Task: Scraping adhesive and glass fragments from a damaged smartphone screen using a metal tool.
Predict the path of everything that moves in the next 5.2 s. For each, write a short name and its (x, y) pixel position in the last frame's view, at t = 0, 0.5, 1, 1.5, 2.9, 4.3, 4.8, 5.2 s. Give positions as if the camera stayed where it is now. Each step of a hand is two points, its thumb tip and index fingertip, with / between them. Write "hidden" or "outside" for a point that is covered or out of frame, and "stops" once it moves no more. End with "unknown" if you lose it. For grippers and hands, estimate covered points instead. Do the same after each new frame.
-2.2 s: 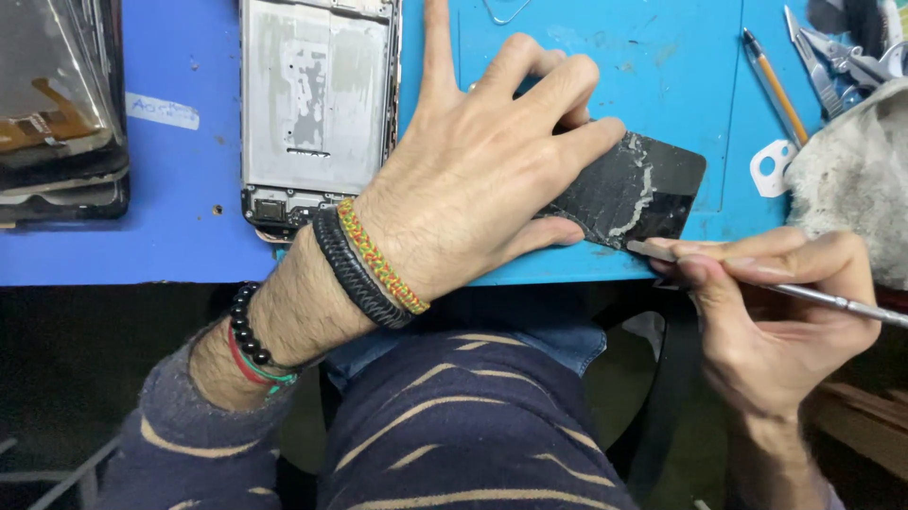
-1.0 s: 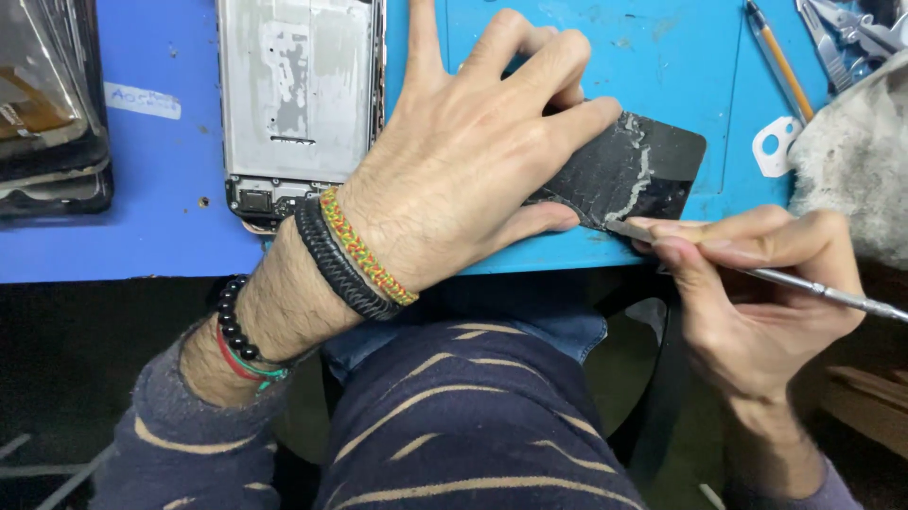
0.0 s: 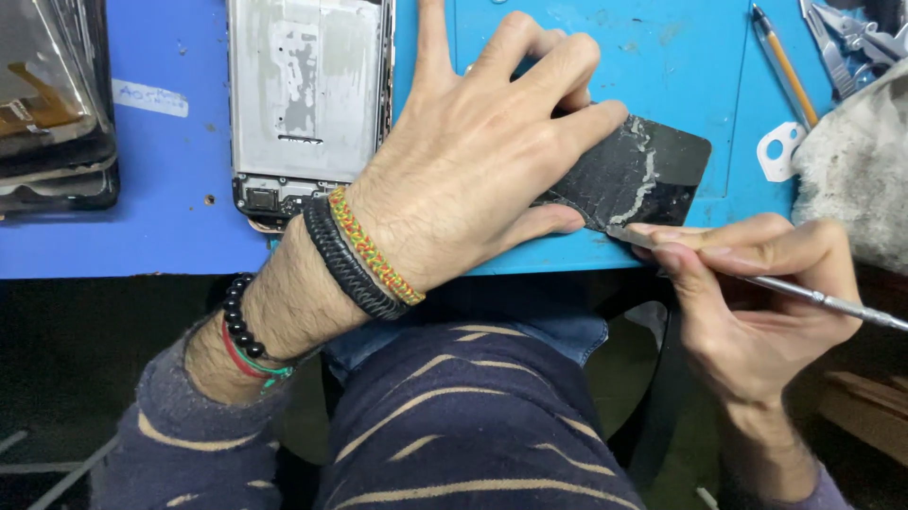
metal scraper tool: (760, 280) (760, 282) (785, 294) (766, 292) (748, 288) (761, 290) (757, 289) (753, 281)
right hand: (676, 238)/(736, 267) (678, 240)/(737, 268) (700, 240)/(760, 272) (676, 248)/(736, 279) (660, 237)/(723, 270) (671, 241)/(730, 274) (666, 243)/(726, 274) (663, 238)/(727, 270)

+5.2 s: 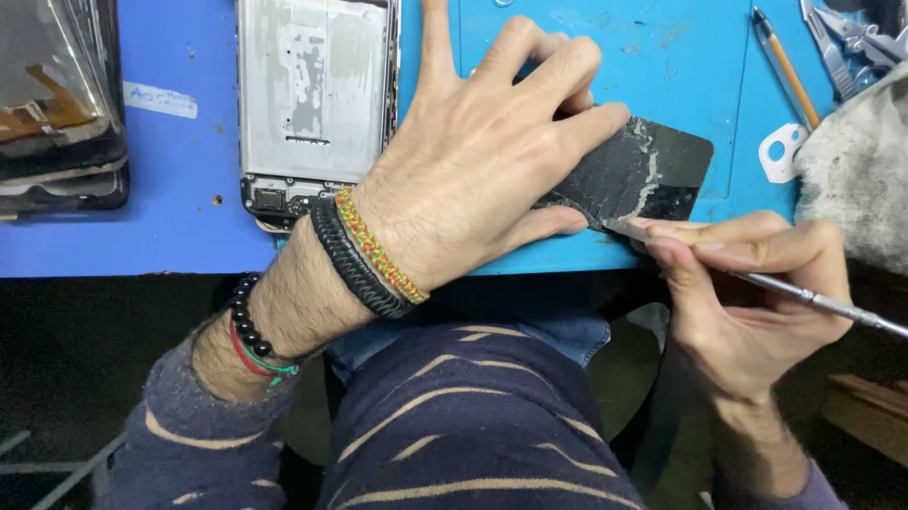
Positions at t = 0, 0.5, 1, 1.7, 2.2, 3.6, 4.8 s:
metal scraper tool: (755, 279) (754, 280) (750, 279) (765, 280) (764, 284) (772, 278) (788, 286)
right hand: (666, 237)/(729, 268) (664, 238)/(728, 269) (662, 236)/(724, 267) (680, 233)/(742, 263) (674, 240)/(735, 269) (680, 233)/(740, 263) (692, 235)/(750, 267)

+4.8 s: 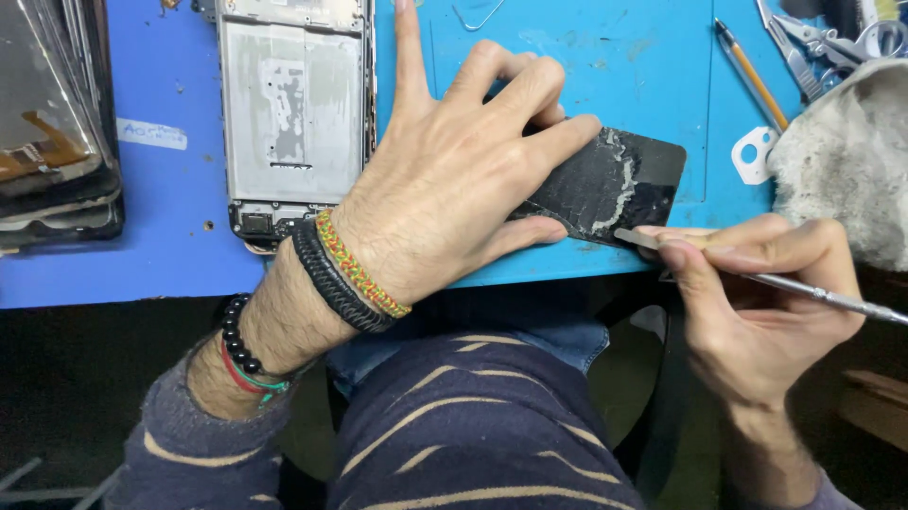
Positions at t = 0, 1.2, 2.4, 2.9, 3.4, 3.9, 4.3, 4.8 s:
metal scraper tool: (768, 279) (741, 278) (741, 277) (754, 270) (752, 275) (754, 273) (771, 264) (775, 273)

